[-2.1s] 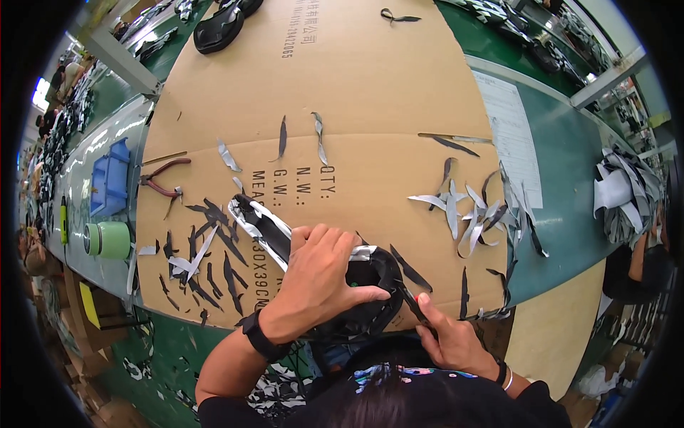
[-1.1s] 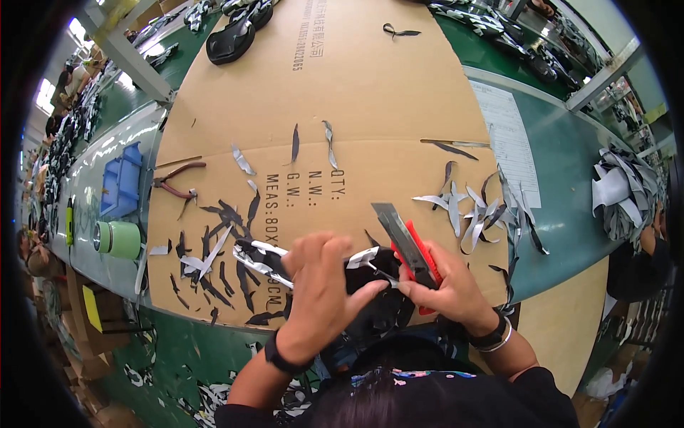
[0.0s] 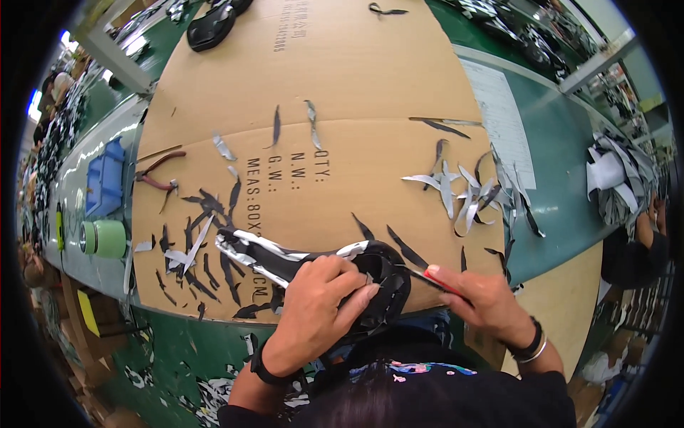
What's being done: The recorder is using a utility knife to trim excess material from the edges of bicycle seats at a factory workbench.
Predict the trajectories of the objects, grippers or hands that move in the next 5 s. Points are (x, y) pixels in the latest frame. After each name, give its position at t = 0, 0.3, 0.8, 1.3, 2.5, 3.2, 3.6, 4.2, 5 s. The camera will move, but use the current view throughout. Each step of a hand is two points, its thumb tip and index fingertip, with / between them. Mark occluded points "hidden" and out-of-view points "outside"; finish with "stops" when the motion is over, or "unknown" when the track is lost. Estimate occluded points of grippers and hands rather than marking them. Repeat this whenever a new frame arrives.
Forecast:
red utility knife: (438, 282) (429, 276) (429, 307) (437, 277) (427, 258) (412, 266) (399, 278) (418, 276) (430, 277)
black and white bicycle seat: (331, 276) (323, 271) (336, 273) (331, 263) (320, 228) (327, 235) (329, 235) (313, 222) (316, 278)
left hand: (376, 296)/(368, 290) (410, 243)/(401, 253) (332, 178)/(352, 202) (383, 249)/(388, 200) (342, 181)/(342, 185) (391, 227)/(378, 215) (409, 198)/(386, 193) (321, 213)/(315, 186) (338, 305)/(311, 292)
right hand: (443, 299)/(427, 269) (434, 299)/(433, 261) (423, 327)/(432, 287) (437, 298)/(438, 257) (436, 279)/(430, 238) (408, 277)/(414, 239) (394, 289)/(408, 252) (416, 286)/(420, 246) (414, 301)/(429, 256)

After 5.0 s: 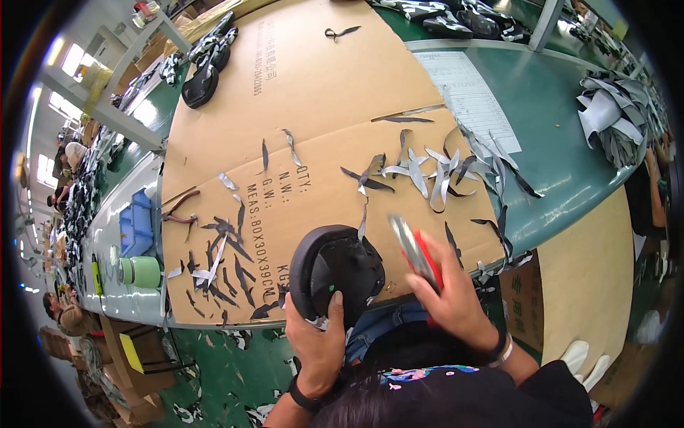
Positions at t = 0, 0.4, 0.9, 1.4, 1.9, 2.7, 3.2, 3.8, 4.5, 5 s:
red utility knife: (420, 258) (460, 157) (453, 162) (230, 285) (242, 298) (246, 288) (250, 291) (239, 278) (234, 284) (340, 128)
black and white bicycle seat: (335, 284) (304, 267) (193, 73) (171, 97) stops
red-handled pliers: (178, 211) (178, 211) (178, 211) (178, 211) (190, 193) (245, 261) (257, 258) (144, 204) (186, 202) (186, 202)
left hand: (337, 294)/(313, 285) (284, 286)/(275, 267) (179, 106)/(192, 105) (226, 280)/(235, 265) (249, 304)/(248, 286) (254, 301)/(258, 286) (253, 299)/(261, 282) (244, 275)/(246, 273) (234, 275)/(236, 266) (324, 280)/(322, 259)
right hand: (408, 283)/(417, 239) (438, 177)/(446, 145) (455, 185)/(457, 154) (231, 268)/(244, 255) (200, 201)/(203, 193) (273, 267)/(262, 257) (274, 274)/(287, 261) (151, 210)/(157, 200) (216, 250)/(216, 236) (338, 148)/(331, 135)

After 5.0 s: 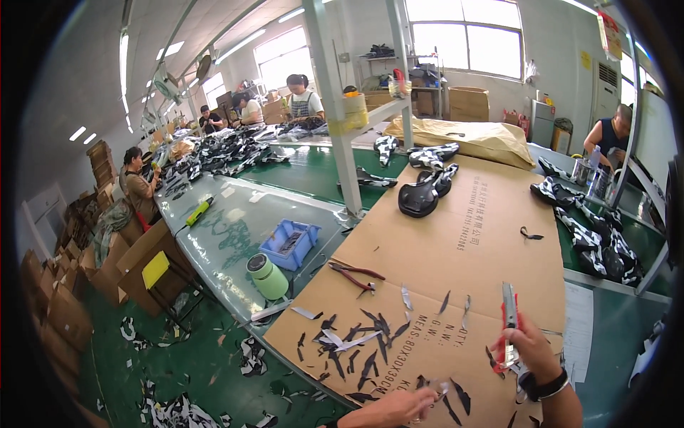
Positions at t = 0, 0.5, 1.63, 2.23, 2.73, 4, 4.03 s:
red utility knife: (510, 323) (583, 292) (481, 412) (514, 420) (504, 407) (516, 385) (512, 385)
black and white bicycle seat: hidden hidden (509, 356) (457, 397) (447, 395) (452, 398) (454, 398)
left hand: (428, 403)/(434, 389) (459, 345)/(457, 341) (454, 330)/(459, 334) (442, 396)/(449, 360) (469, 424)/(475, 390) (481, 411)/(482, 392) (483, 410)/(488, 393)
right hand: (503, 335)/(501, 323) (573, 306)/(577, 301) (498, 408)/(501, 394) outside/(525, 406) (510, 421)/(495, 403) (498, 401)/(509, 384) (496, 402)/(508, 383)

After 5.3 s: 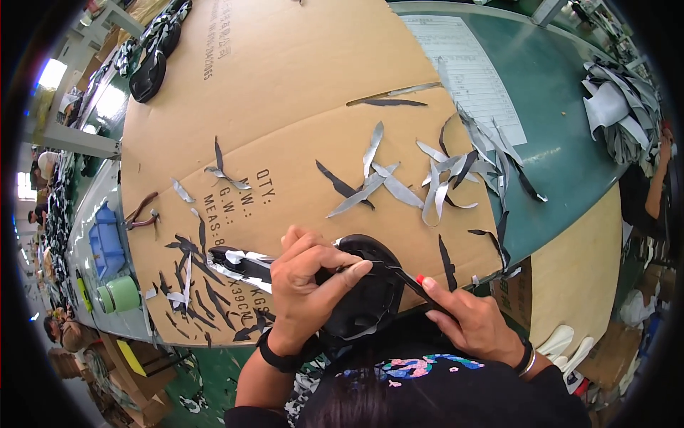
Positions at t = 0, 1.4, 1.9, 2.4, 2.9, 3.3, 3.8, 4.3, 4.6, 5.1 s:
red utility knife: (425, 293) (412, 288) (440, 302) (486, 143) (408, 120) (309, 231) (385, 228) (397, 248) (476, 95) outside
black and white bicycle seat: (331, 287) (323, 291) (340, 322) (312, 323) (316, 278) (330, 285) (316, 266) (316, 267) (243, 156) (82, 73)
left hand: (368, 267)/(358, 263) (320, 275)/(310, 249) (329, 313)/(299, 310) (310, 308)/(284, 277) (307, 274)/(340, 283) (331, 214)/(329, 211) (264, 200)/(288, 211) (282, 234)/(276, 218) (193, 126)/(218, 126) (218, 111)/(229, 118)
right hand: (430, 316)/(423, 280) (408, 309)/(406, 264) (426, 326)/(446, 274) (474, 170)/(491, 132) (386, 177)/(388, 121) (325, 279)/(300, 207) (408, 260)/(385, 214) (398, 265)/(386, 234) (449, 126)/(453, 80) outside

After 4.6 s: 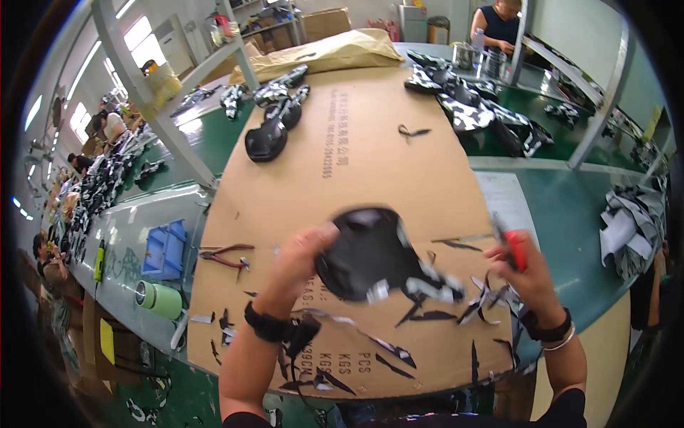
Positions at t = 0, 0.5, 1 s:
red utility knife: (512, 247) (486, 144) (452, 182)
black and white bicycle seat: (374, 259) (226, 103) (226, 103)
black and white bicycle seat: (464, 113) (464, 113) (458, 140)
left hand: (331, 220)/(344, 226) (337, 211)/(340, 219) (332, 233)/(342, 247)
right hand: (493, 265)/(501, 237) (474, 137)/(481, 128) (454, 189)/(451, 173)

